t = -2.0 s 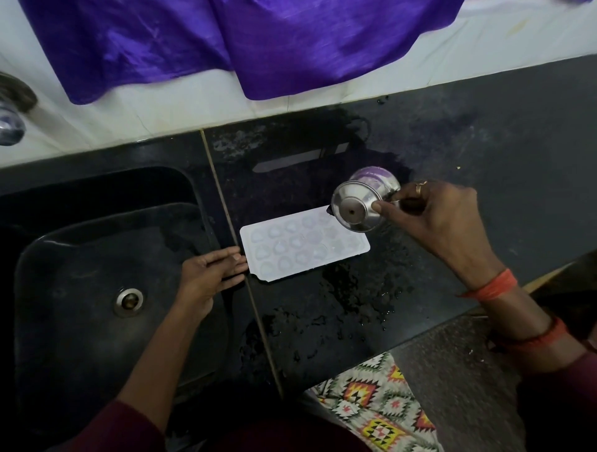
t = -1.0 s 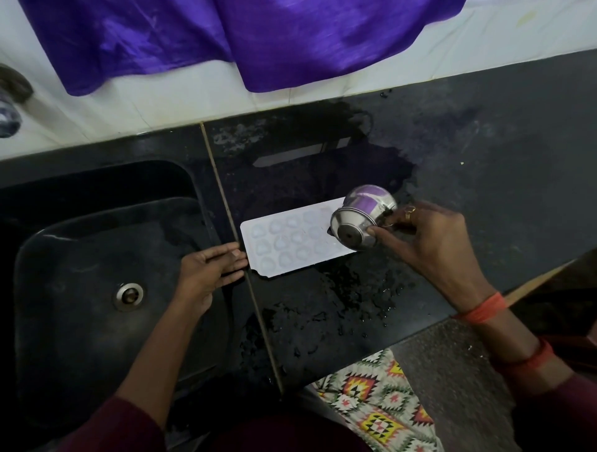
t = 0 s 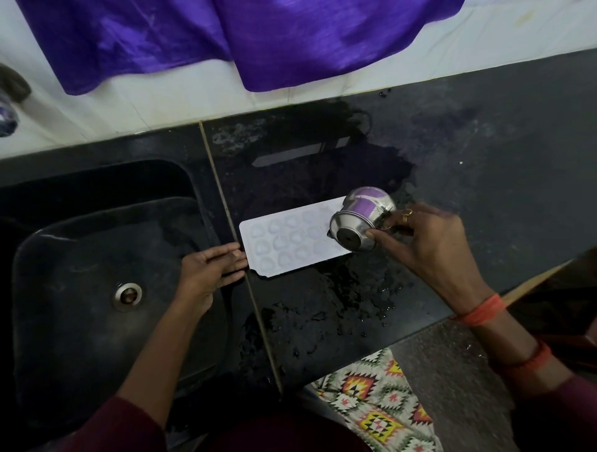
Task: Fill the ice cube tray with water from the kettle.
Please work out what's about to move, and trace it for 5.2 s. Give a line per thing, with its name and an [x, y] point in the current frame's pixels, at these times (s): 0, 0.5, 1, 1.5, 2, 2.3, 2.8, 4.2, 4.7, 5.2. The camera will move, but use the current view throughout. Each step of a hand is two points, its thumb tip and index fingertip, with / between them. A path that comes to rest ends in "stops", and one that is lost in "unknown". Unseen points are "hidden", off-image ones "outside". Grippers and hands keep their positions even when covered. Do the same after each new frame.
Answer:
small steel kettle: [361, 219] [359, 219] [343, 221] [338, 221] [339, 221] [340, 217] [341, 216] [331, 195] stops
right hand: [368, 232]/[382, 229] [369, 228]/[383, 227] [353, 233]/[367, 229] [347, 238]/[362, 234] [349, 238]/[365, 233] [349, 234]/[364, 230] [351, 229]/[365, 226] [340, 212]/[356, 209] stops

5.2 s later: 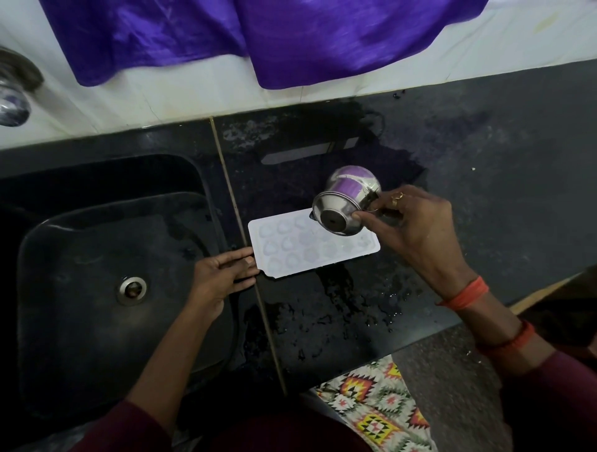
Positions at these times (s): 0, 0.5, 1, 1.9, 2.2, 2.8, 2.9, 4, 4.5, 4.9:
small steel kettle: [346, 199] [344, 187] [341, 183] [340, 176] [340, 175] [339, 184] [338, 184] [311, 189] stops
right hand: [357, 215]/[371, 210] [354, 201]/[366, 195] [352, 199]/[365, 193] [352, 195]/[365, 188] [352, 194]/[365, 185] [350, 197]/[363, 192] [349, 196]/[361, 190] [318, 204]/[331, 196] stops

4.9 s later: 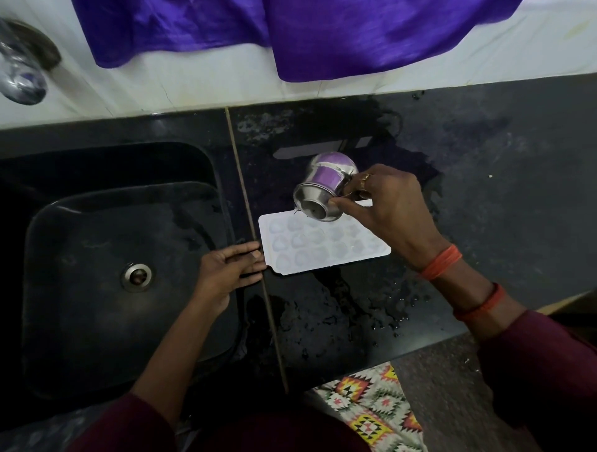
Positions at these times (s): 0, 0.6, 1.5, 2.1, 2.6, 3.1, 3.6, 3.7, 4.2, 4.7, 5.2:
small steel kettle: [326, 186] [331, 202] [332, 204] [335, 213] [333, 221] [332, 222] [332, 220] [332, 220] [332, 220] [320, 220] [317, 217]
right hand: [331, 200]/[344, 193] [335, 213]/[347, 204] [335, 218]/[349, 210] [342, 226]/[353, 218] [340, 240]/[351, 234] [339, 242]/[352, 234] [341, 243]/[355, 235] [341, 243]/[356, 235] [340, 239]/[351, 233] [332, 242]/[344, 238] [327, 243]/[339, 234]

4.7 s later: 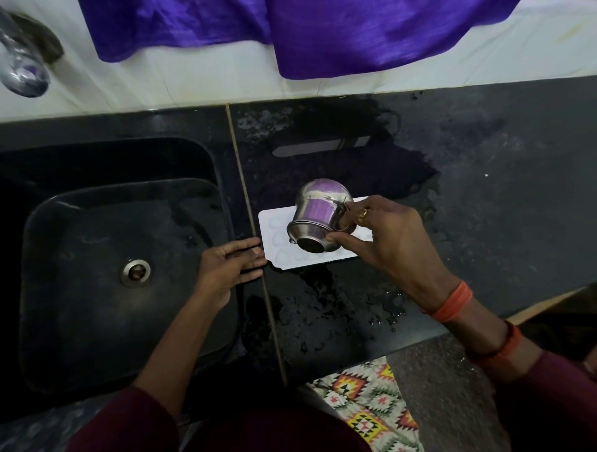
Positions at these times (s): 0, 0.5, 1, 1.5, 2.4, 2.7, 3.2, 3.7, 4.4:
small steel kettle: [320, 214] [317, 211] [315, 210] [316, 210] [313, 203] [313, 197] [309, 194] [312, 190] [313, 190]
right hand: [331, 235]/[343, 232] [327, 237]/[338, 228] [327, 238]/[336, 227] [328, 238]/[338, 229] [324, 225]/[336, 220] [323, 222]/[335, 214] [323, 222]/[334, 211] [327, 219]/[337, 208] [330, 218]/[341, 206]

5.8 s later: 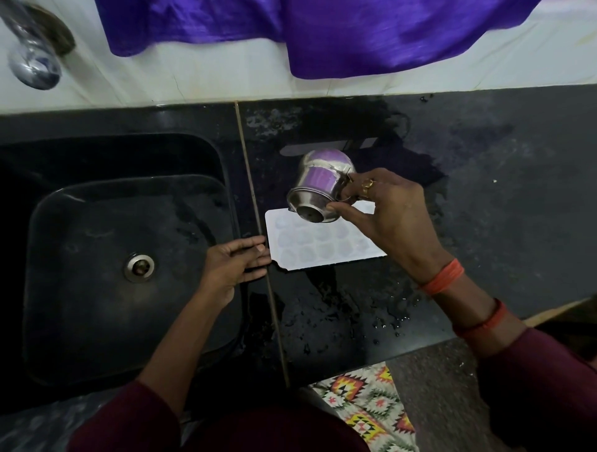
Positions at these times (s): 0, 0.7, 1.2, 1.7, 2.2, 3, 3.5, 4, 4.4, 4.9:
small steel kettle: [322, 185] [313, 175] [313, 175] [314, 180] [312, 186] [313, 185] [316, 164] [321, 152] [316, 142] [316, 143]
left hand: [263, 247]/[266, 239] [263, 245]/[265, 239] [262, 246]/[266, 239] [263, 246]/[265, 239] [262, 245]/[265, 240] [262, 238]/[265, 233] [264, 234]/[267, 230] [267, 232]/[268, 228] [267, 232]/[268, 228] [272, 234]/[269, 229]
right hand: [332, 206]/[344, 198] [328, 205]/[338, 194] [328, 206]/[338, 194] [329, 213]/[339, 199] [327, 220]/[337, 206] [326, 211]/[336, 201] [339, 159]/[341, 168] [340, 154]/[338, 168] [327, 149]/[325, 163] [388, 191]/[384, 196]

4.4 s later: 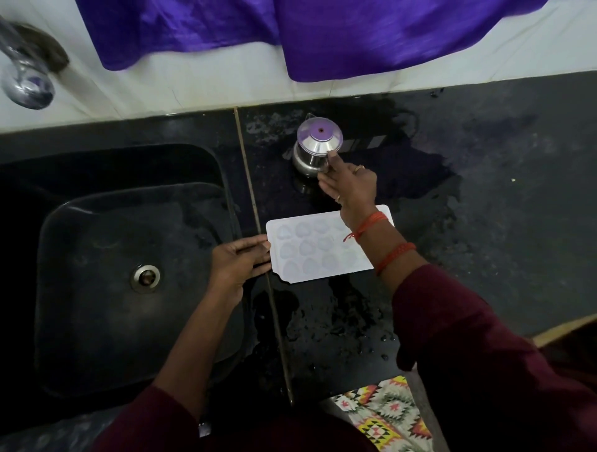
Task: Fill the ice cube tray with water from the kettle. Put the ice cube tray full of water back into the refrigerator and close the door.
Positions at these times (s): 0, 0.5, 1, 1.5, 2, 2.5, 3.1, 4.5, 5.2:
white ice cube tray: [332, 244] [335, 244] [336, 243] [334, 244] [310, 246] [246, 278] [127, 401] outside outside
left hand: [269, 244]/[269, 239] [273, 246]/[270, 241] [272, 245]/[270, 240] [267, 248]/[266, 242] [241, 260]/[240, 253] [176, 309]/[173, 303] outside outside outside
right hand: [328, 155]/[326, 170] [394, 197]/[390, 202] [401, 224]/[396, 222] [391, 224]/[389, 220] [366, 219]/[365, 217] [305, 234]/[306, 229] [192, 305]/[193, 295] outside outside

